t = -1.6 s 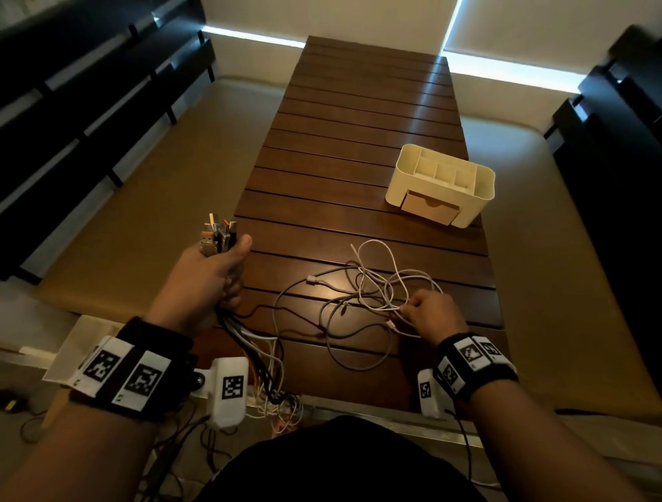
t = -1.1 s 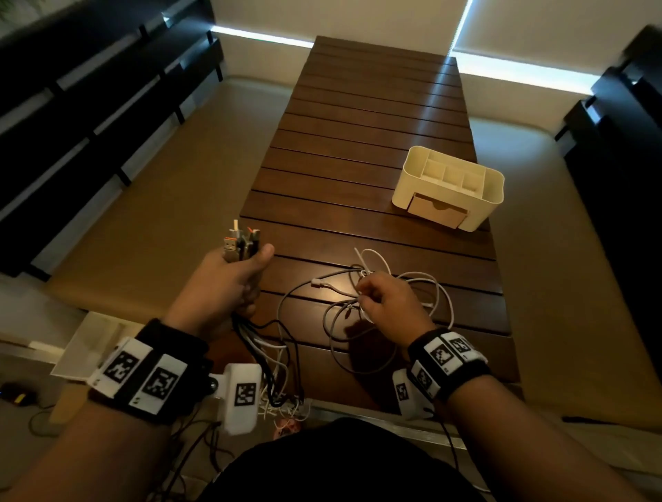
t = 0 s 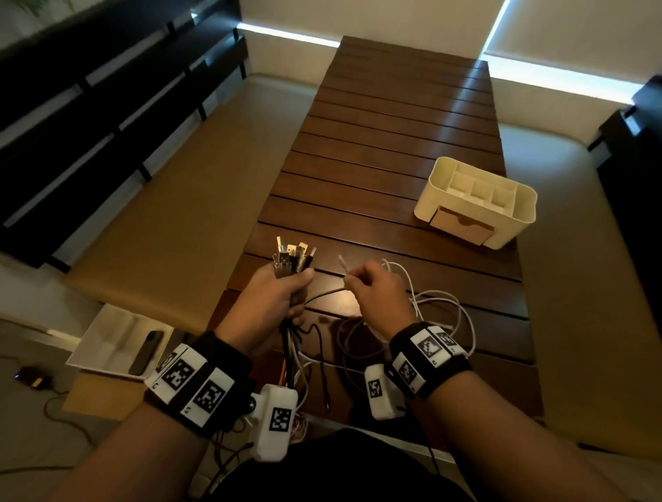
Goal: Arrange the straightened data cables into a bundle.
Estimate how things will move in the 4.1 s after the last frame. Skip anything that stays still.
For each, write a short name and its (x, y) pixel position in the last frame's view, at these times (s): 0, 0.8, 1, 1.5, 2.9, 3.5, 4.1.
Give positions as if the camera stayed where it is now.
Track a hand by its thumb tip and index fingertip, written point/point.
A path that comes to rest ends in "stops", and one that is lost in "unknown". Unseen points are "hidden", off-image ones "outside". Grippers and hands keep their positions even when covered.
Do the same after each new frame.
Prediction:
bundle of data cables: (288, 329) (305, 350) (301, 350) (301, 343) (269, 326) (268, 328) (223, 316)
white data cable: (419, 300) (347, 354) (341, 359) (336, 351) (365, 325) (378, 317) (366, 279)
white data cable: (453, 308) (453, 308) (453, 308) (453, 308) (394, 362) (406, 338) (416, 357)
left hand: (311, 269)/(307, 271) (331, 279)/(329, 290) (323, 274)/(324, 284) (322, 268)/(318, 288) (254, 234)/(252, 267) (255, 232)/(251, 264) (220, 215)/(203, 230)
right hand: (347, 277)/(347, 281) (326, 290)/(326, 292) (320, 304)/(326, 289) (324, 297)/(320, 294) (409, 310)/(390, 309) (441, 282)/(438, 269) (388, 283)/(384, 296)

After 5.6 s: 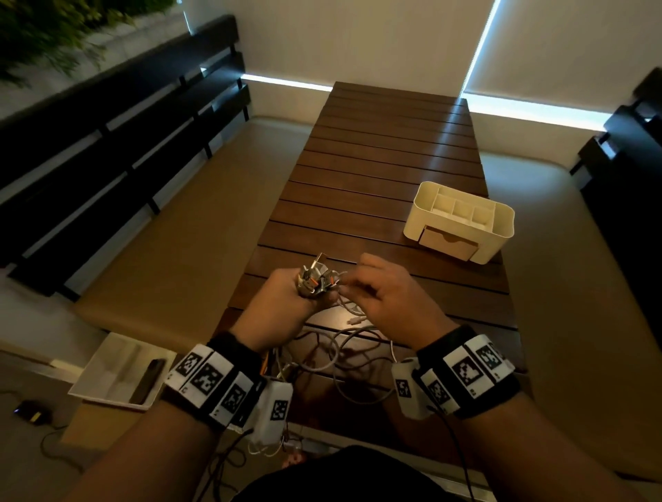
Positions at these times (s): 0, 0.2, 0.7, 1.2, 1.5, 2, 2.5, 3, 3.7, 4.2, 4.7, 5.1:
bundle of data cables: (279, 347) (258, 337) (287, 355) (263, 347) (245, 352) (240, 349) (308, 357) (276, 345) (238, 350) (218, 369) (215, 365) (211, 346)
white data cable: (336, 336) (337, 274) (343, 315) (343, 286) (335, 286) (334, 300) (361, 268) (331, 267) (297, 300) (269, 346) (261, 349) (265, 361)
white data cable: hidden (406, 351) (408, 352) (410, 352) (417, 341) (420, 321) (397, 370) (396, 349) (403, 336) stops
left hand: (338, 294)/(339, 294) (304, 268)/(297, 279) (339, 290)/(338, 292) (305, 275)/(305, 267) (277, 279)/(274, 283) (272, 275)/(264, 283) (361, 298)/(351, 307) (319, 281)/(321, 279) (271, 274)/(271, 268) (262, 291)/(250, 300) (257, 285)/(249, 295) (244, 271)/(242, 267)
right hand: (341, 286)/(337, 285) (367, 282)/(373, 294) (346, 289)/(344, 287) (384, 295)/(385, 296) (413, 292)/(404, 282) (416, 296)/(414, 302) (377, 278)/(375, 288) (436, 311)/(444, 297) (364, 384)/(358, 388) (322, 334)/(333, 321) (332, 336)/(336, 335) (326, 401)/(327, 403)

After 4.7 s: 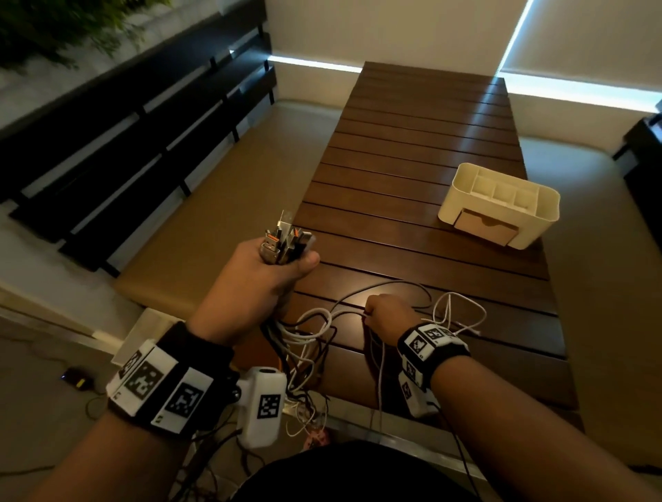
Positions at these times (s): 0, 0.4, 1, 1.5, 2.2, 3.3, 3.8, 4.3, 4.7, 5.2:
bundle of data cables: (273, 331) (267, 315) (282, 326) (313, 322) (306, 330) (280, 334) (296, 315) (342, 310) (334, 305) (296, 303)
gray data cable: (398, 285) (398, 285) (398, 285) (398, 285) (398, 285) (393, 288) (381, 288) (409, 279) (402, 287) (383, 294)
white data cable: (455, 313) (455, 313) (457, 313) (442, 327) (445, 324) (483, 277) stops
left hand: (312, 257)/(303, 267) (297, 244)/(294, 240) (313, 259)/(314, 257) (347, 260)/(347, 260) (337, 265)/(337, 261) (310, 268)/(310, 265) (306, 242)/(305, 249) (359, 240)/(360, 256) (349, 243)/(352, 248) (289, 225)/(292, 232)
right hand: (367, 315)/(370, 314) (367, 375)/(367, 377) (397, 341)/(415, 326) (446, 312)/(446, 311) (469, 315)/(479, 315) (335, 342)/(327, 338) (354, 276)/(355, 273) (361, 258)/(359, 257) (350, 268)/(355, 254) (376, 297)/(376, 308)

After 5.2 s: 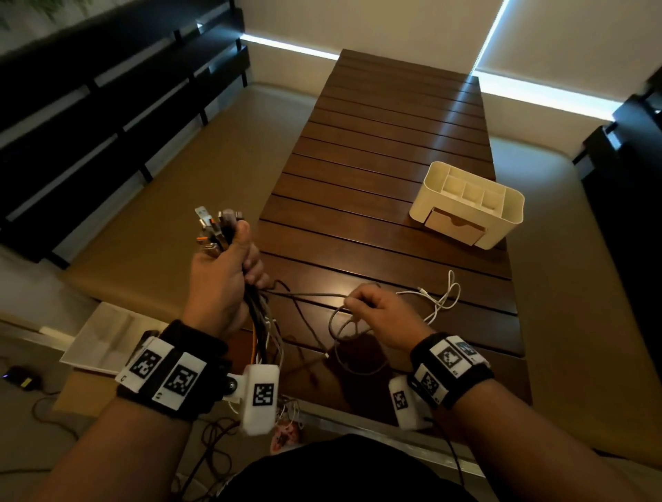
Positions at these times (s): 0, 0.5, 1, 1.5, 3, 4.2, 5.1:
bundle of data cables: (255, 308) (269, 327) (266, 321) (239, 312) (239, 305) (245, 349) (248, 352)
gray data cable: (336, 316) (346, 328) (368, 313) (377, 244) (321, 279) (323, 360) (315, 405)
left hand: (249, 223)/(252, 231) (329, 277)/(323, 284) (308, 249)/(309, 248) (277, 239)/(280, 238) (267, 230)/(271, 221) (286, 275)/(289, 276) (286, 280)/(288, 280)
right hand: (343, 299)/(343, 310) (324, 282)/(324, 286) (350, 269)/(348, 274) (404, 238)/(401, 242) (358, 298)/(352, 313) (340, 385)/(347, 367) (309, 360)/(303, 355)

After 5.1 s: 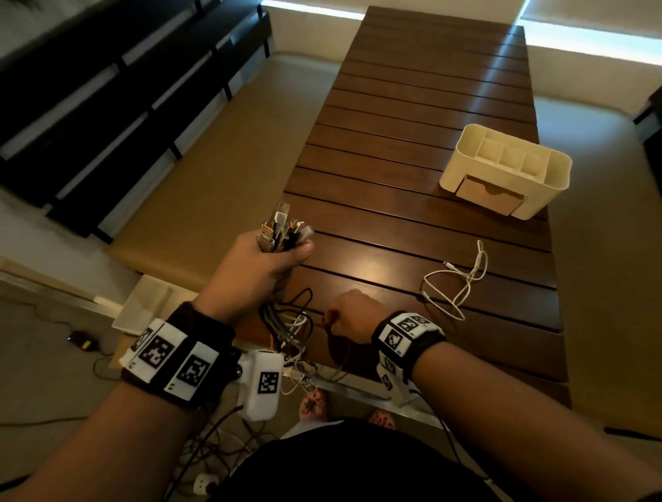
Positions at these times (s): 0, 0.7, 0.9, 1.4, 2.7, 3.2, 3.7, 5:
bundle of data cables: (273, 317) (325, 281) (334, 272) (335, 264) (336, 259) (337, 258) (336, 258) (344, 264)
white data cable: (458, 285) (468, 277) (477, 275) (469, 286) (447, 291) (429, 285) (420, 299) (406, 258)
left hand: (309, 247)/(311, 248) (371, 214)/(374, 215) (383, 206)/(387, 205) (380, 200)/(384, 200) (376, 195)/(379, 195) (379, 196)/(381, 196) (369, 195)/(372, 190) (379, 208)/(375, 211)
right hand: (333, 329)/(328, 324) (426, 291)/(438, 280) (447, 300)/(441, 295) (462, 249)/(465, 251) (464, 260)/(462, 260) (451, 258)/(446, 251) (418, 273)/(423, 277) (393, 183)/(391, 176)

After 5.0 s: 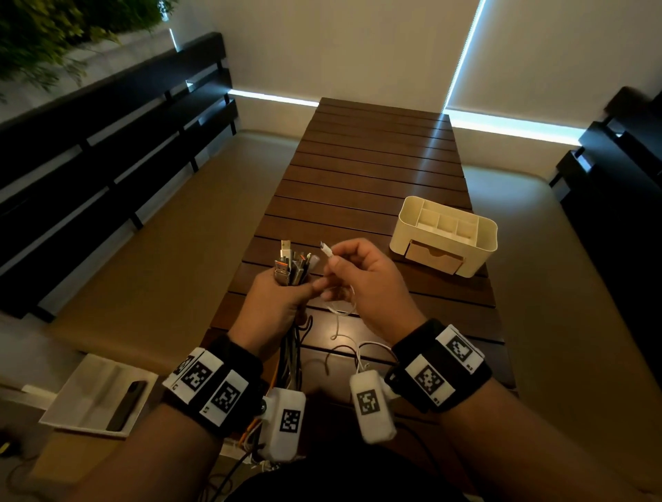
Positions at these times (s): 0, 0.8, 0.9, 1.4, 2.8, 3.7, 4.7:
bundle of data cables: (291, 342) (297, 333) (294, 328) (271, 302) (247, 343) (212, 339) (247, 357)
white data cable: (346, 333) (346, 330) (351, 331) (341, 334) (337, 337) (334, 276) (333, 298)
left hand: (322, 284)/(319, 287) (313, 263)/(313, 277) (308, 256)/(308, 267) (257, 218)/(264, 224) (290, 264)/(286, 266) (235, 269)/(240, 260) (290, 286)/(278, 301)
right hand: (332, 261)/(329, 255) (316, 270)/(321, 285) (316, 282)/(316, 287) (338, 281)/(331, 290) (362, 297)/(360, 303) (420, 276)/(415, 283) (413, 305)/(408, 315)

